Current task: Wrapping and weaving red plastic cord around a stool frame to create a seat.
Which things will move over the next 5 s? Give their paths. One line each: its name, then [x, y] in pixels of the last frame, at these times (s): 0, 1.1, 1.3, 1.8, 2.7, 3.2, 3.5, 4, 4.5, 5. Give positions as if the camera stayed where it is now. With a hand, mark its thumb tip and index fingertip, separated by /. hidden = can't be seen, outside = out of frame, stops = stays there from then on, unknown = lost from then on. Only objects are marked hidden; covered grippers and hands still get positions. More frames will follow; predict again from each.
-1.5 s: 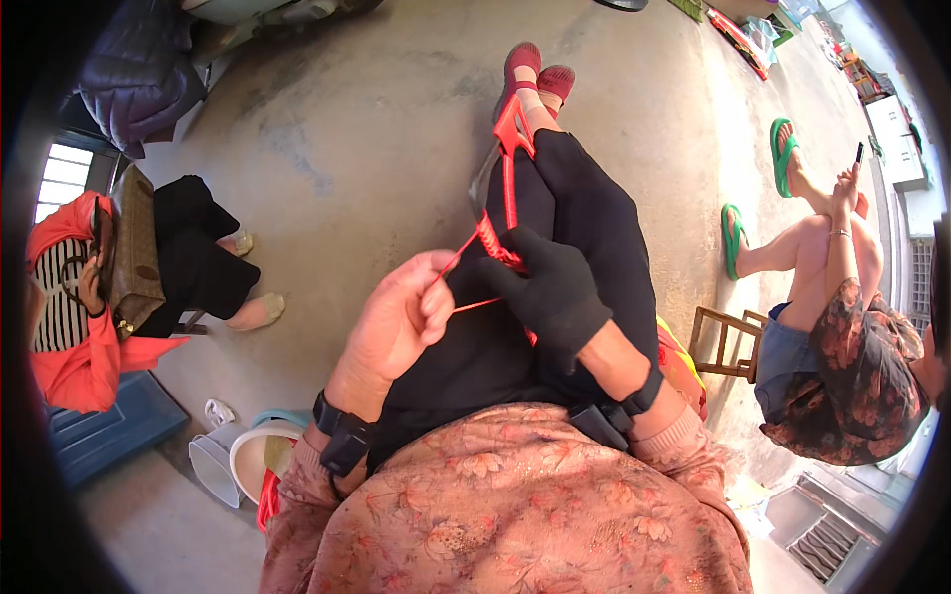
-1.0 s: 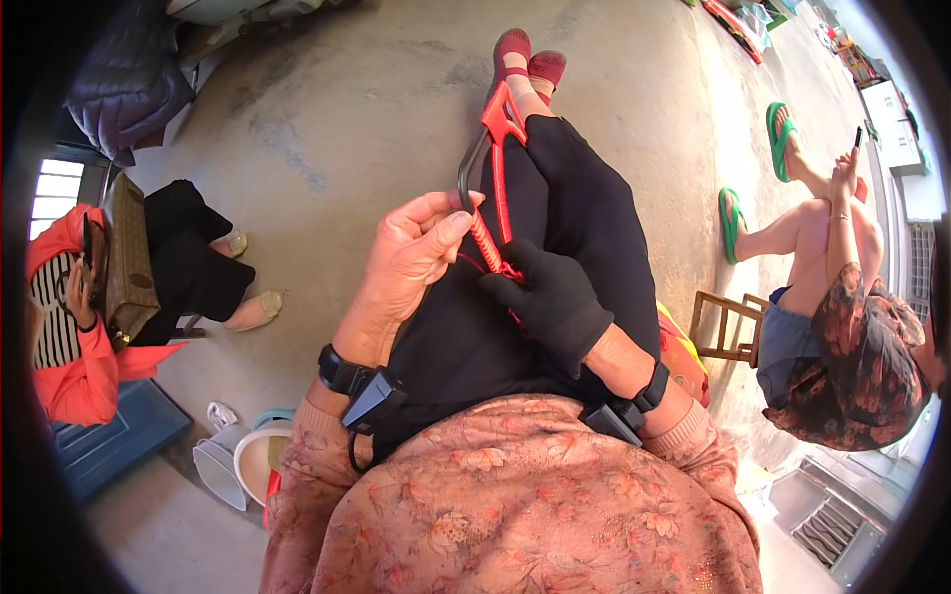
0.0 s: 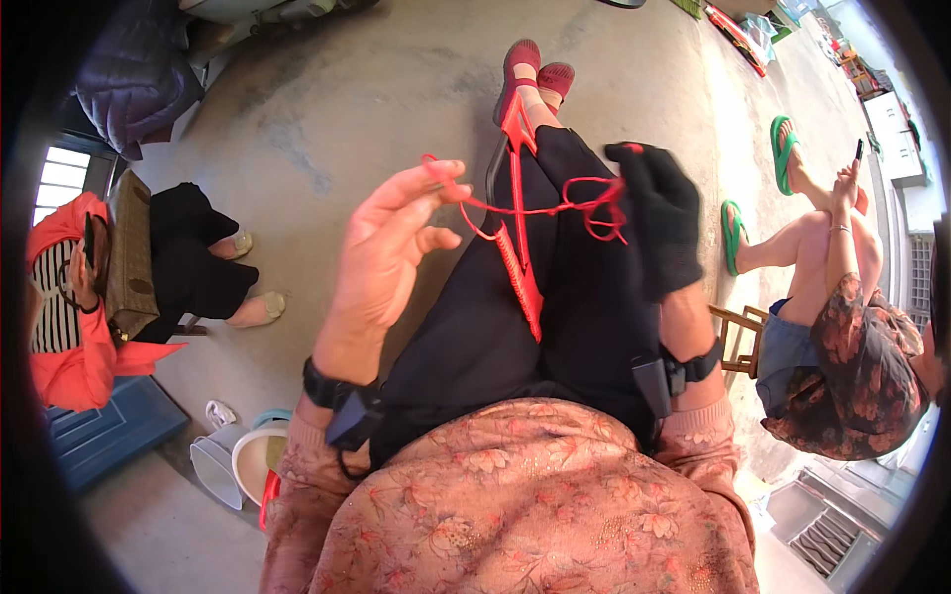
bundle of red plastic cord: [597, 205] [460, 238] [479, 246] [499, 230] [527, 264] [605, 230] [526, 173] [353, 314] [469, 248] [395, 178]
left hand: [432, 202]/[453, 173] [469, 247]/[450, 222] [504, 252]/[479, 224] [477, 219]/[480, 212] [377, 315]/[407, 309] [370, 273]/[411, 243] [482, 210]/[488, 183] [274, 268]/[302, 278] [492, 248]/[468, 227] [401, 185]/[410, 175]
right hand: [620, 163]/[611, 152] [538, 279]/[535, 277] [547, 295]/[541, 288] [526, 219]/[516, 204] [519, 237]/[512, 256] [624, 277]/[611, 242] [531, 189]/[536, 156] [494, 221]/[493, 176] [557, 305]/[549, 311] [561, 173]/[562, 149]

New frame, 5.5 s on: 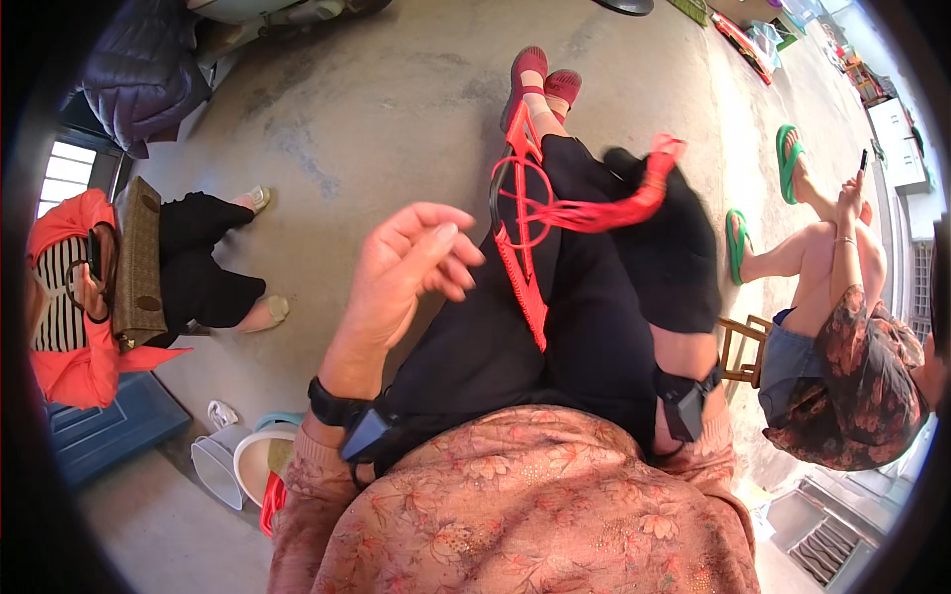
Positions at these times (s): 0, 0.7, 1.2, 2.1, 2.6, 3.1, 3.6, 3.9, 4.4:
bundle of red plastic cord: [617, 205] [522, 290] [584, 337] [563, 333] [556, 333] [555, 334] [557, 337] [553, 325] [545, 315]
left hand: [455, 225]/[466, 215] [428, 310]/[436, 316] [511, 340]/[513, 315] [517, 327]/[510, 324] [518, 333]/[515, 334] [505, 331]/[504, 337] [503, 336]/[496, 343] [508, 353]/[508, 352] [479, 328]/[478, 325]
right hand: [657, 222]/[644, 187] [494, 268]/[505, 261] [602, 238]/[566, 242] [553, 339]/[550, 319] [544, 343]/[542, 323] [544, 333]/[545, 313] [533, 335]/[529, 312] [537, 324]/[534, 307] [564, 302]/[539, 282]

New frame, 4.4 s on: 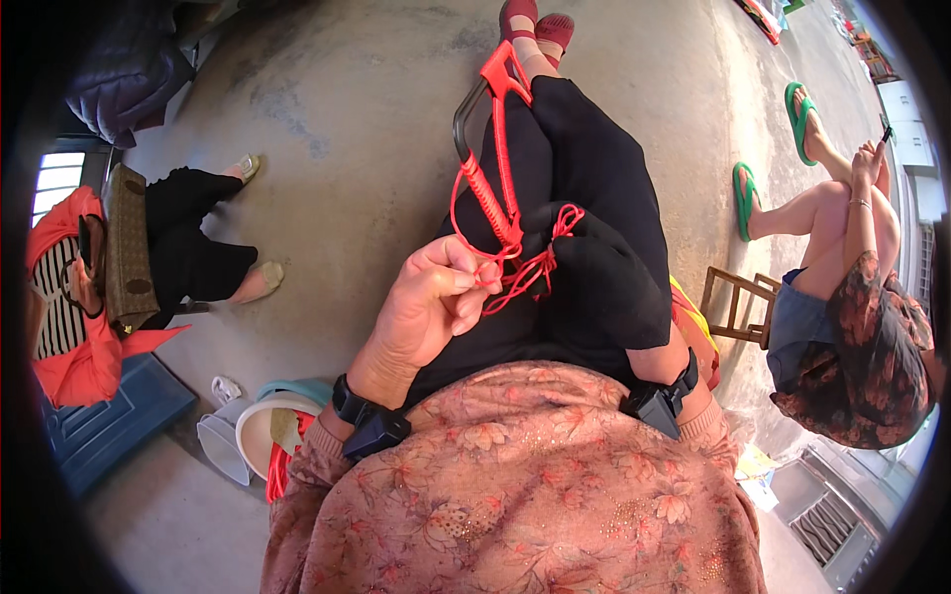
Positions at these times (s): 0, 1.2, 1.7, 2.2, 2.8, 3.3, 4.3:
bundle of red plastic cord: [538, 260] [529, 245] [507, 239] [371, 294] [616, 490] [529, 110] [410, 214]
left hand: [464, 275]/[464, 273] [499, 277]/[522, 235] [486, 257]/[486, 235] [345, 294]/[385, 322] [478, 457]/[492, 412] [367, 143]/[374, 126] [421, 183]/[418, 172]
right hand: [560, 244]/[532, 224] [564, 217]/[547, 202] [519, 256]/[507, 205] [584, 208]/[577, 191] [655, 508]/[633, 500] [553, 111]/[551, 106] [540, 241]/[535, 236]

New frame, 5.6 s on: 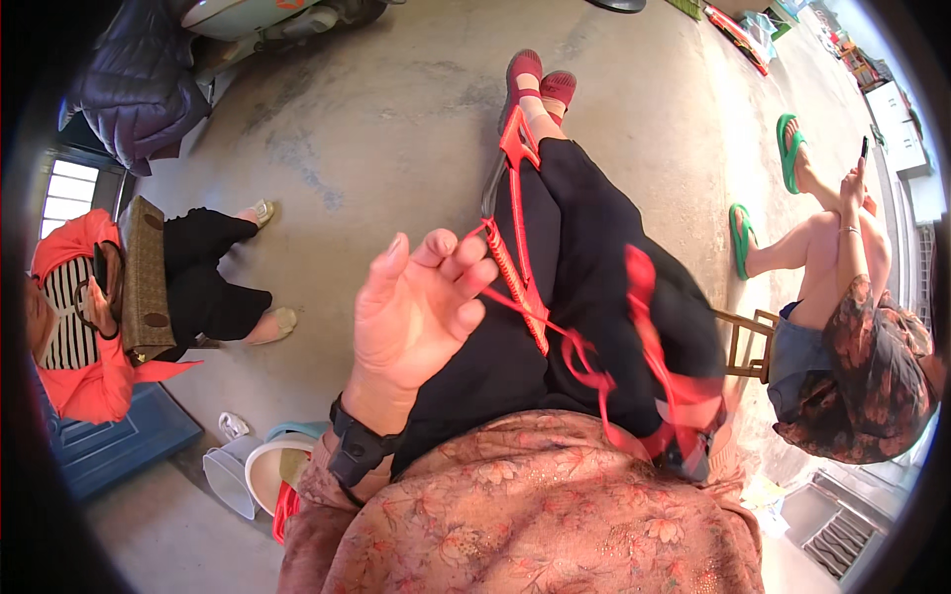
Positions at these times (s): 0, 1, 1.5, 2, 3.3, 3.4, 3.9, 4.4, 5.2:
metal stool frame wrapped in red cord: [514, 226] [492, 226] [492, 219] [507, 222] [505, 222] [500, 227] [515, 233] stops
bundle of red plastic cord: [632, 356] [502, 315] [502, 328] [570, 326] [265, 434] [191, 421] [473, 284] [385, 224] [630, 299]
left hand: [397, 238]/[453, 234] [460, 252]/[473, 241] [473, 308]/[480, 285] [461, 329]/[472, 346] [172, 346]/[192, 368] [107, 353]/[126, 375] [512, 297]/[490, 267] [399, 232]/[402, 214] [466, 275]/[451, 216]
right hand: [662, 323]/[640, 302] [488, 306]/[497, 279] [523, 329]/[489, 291] [591, 277]/[575, 268] [481, 287]/[465, 231] [477, 322]/[459, 287] [606, 362]/[588, 364] [601, 211]/[592, 197] [686, 265]/[664, 251]

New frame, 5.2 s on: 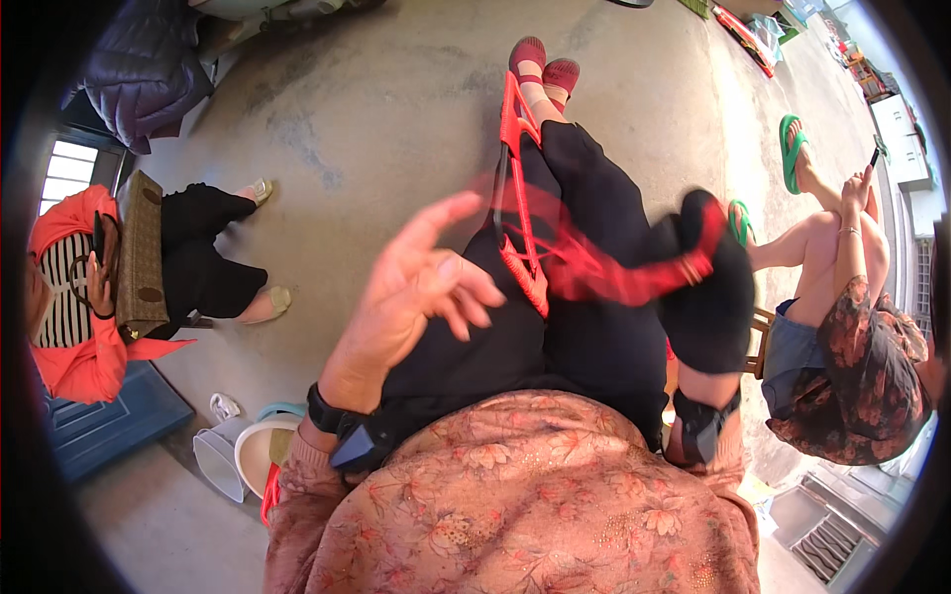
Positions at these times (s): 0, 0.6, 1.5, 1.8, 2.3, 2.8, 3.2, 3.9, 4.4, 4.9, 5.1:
metal stool frame wrapped in red cord: [517, 198] [513, 198] [516, 195] [512, 193] [516, 195] [516, 195] [516, 195] [496, 200] [516, 197] stops
bundle of red plastic cord: [632, 275] [534, 298] [467, 237] [294, 385] [486, 250] [404, 189] [575, 188] [526, 267] [552, 187] [410, 254] [323, 310]
left hand: [467, 244]/[453, 188] [383, 336]/[410, 323] [456, 221]/[469, 215] [225, 281]/[259, 279] [512, 268]/[495, 246] [387, 171]/[420, 172] [402, 193]/[444, 185] [434, 317]/[447, 329] [459, 224]/[481, 198] [374, 227]/[401, 228] [285, 255]/[326, 252]
right hand: [688, 242]/[666, 229] [532, 235]/[527, 248] [533, 216]/[534, 197] [481, 258]/[469, 228] [576, 316]/[566, 318] [547, 209]/[546, 185] [591, 202]/[584, 198] [549, 229]/[535, 233] [571, 192]/[573, 171] [530, 205]/[542, 164] [487, 255]/[475, 237]

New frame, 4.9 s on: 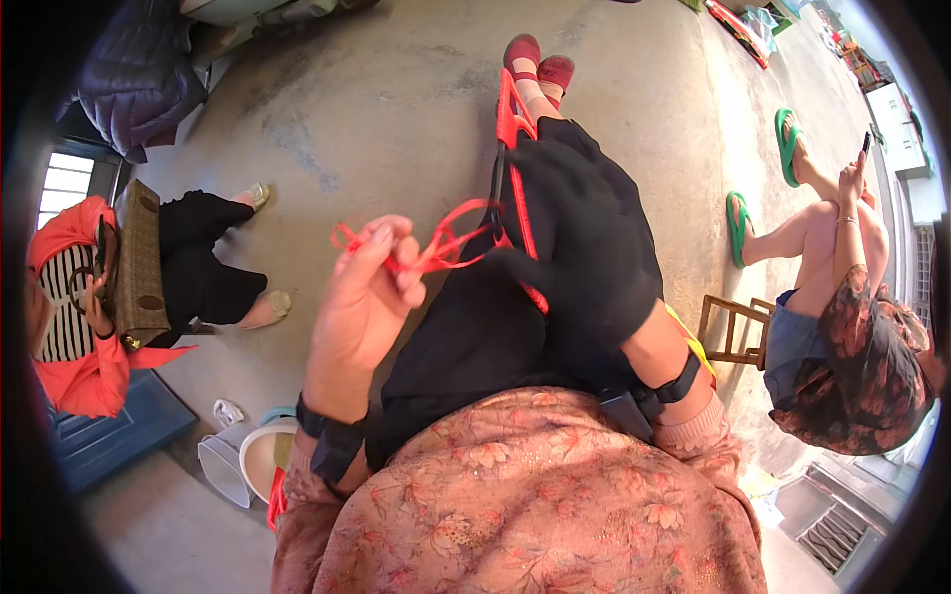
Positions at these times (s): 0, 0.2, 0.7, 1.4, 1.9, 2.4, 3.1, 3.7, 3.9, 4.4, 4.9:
bundle of red plastic cord: [409, 255] [324, 313] [484, 253] [512, 229] [565, 203] [536, 268] [641, 213] [526, 196] [493, 233] [212, 373] [476, 237]
left hand: [372, 230]/[399, 229] [284, 260]/[324, 256] [510, 267]/[497, 249] [490, 236]/[502, 236] [444, 215]/[472, 224] [431, 247]/[456, 249] [446, 284]/[453, 312] [486, 223]/[491, 198] [493, 231]/[499, 216] [123, 281]/[137, 287] [510, 255]/[489, 236]
right hand: [527, 203]/[538, 161] [485, 254]/[473, 237] [556, 266]/[544, 277] [534, 243]/[523, 212] [578, 232]/[584, 229] [513, 259]/[512, 237] [684, 196]/[671, 165] [533, 205]/[538, 180] [508, 223]/[521, 195] [470, 221]/[464, 174] [563, 232]/[546, 245]

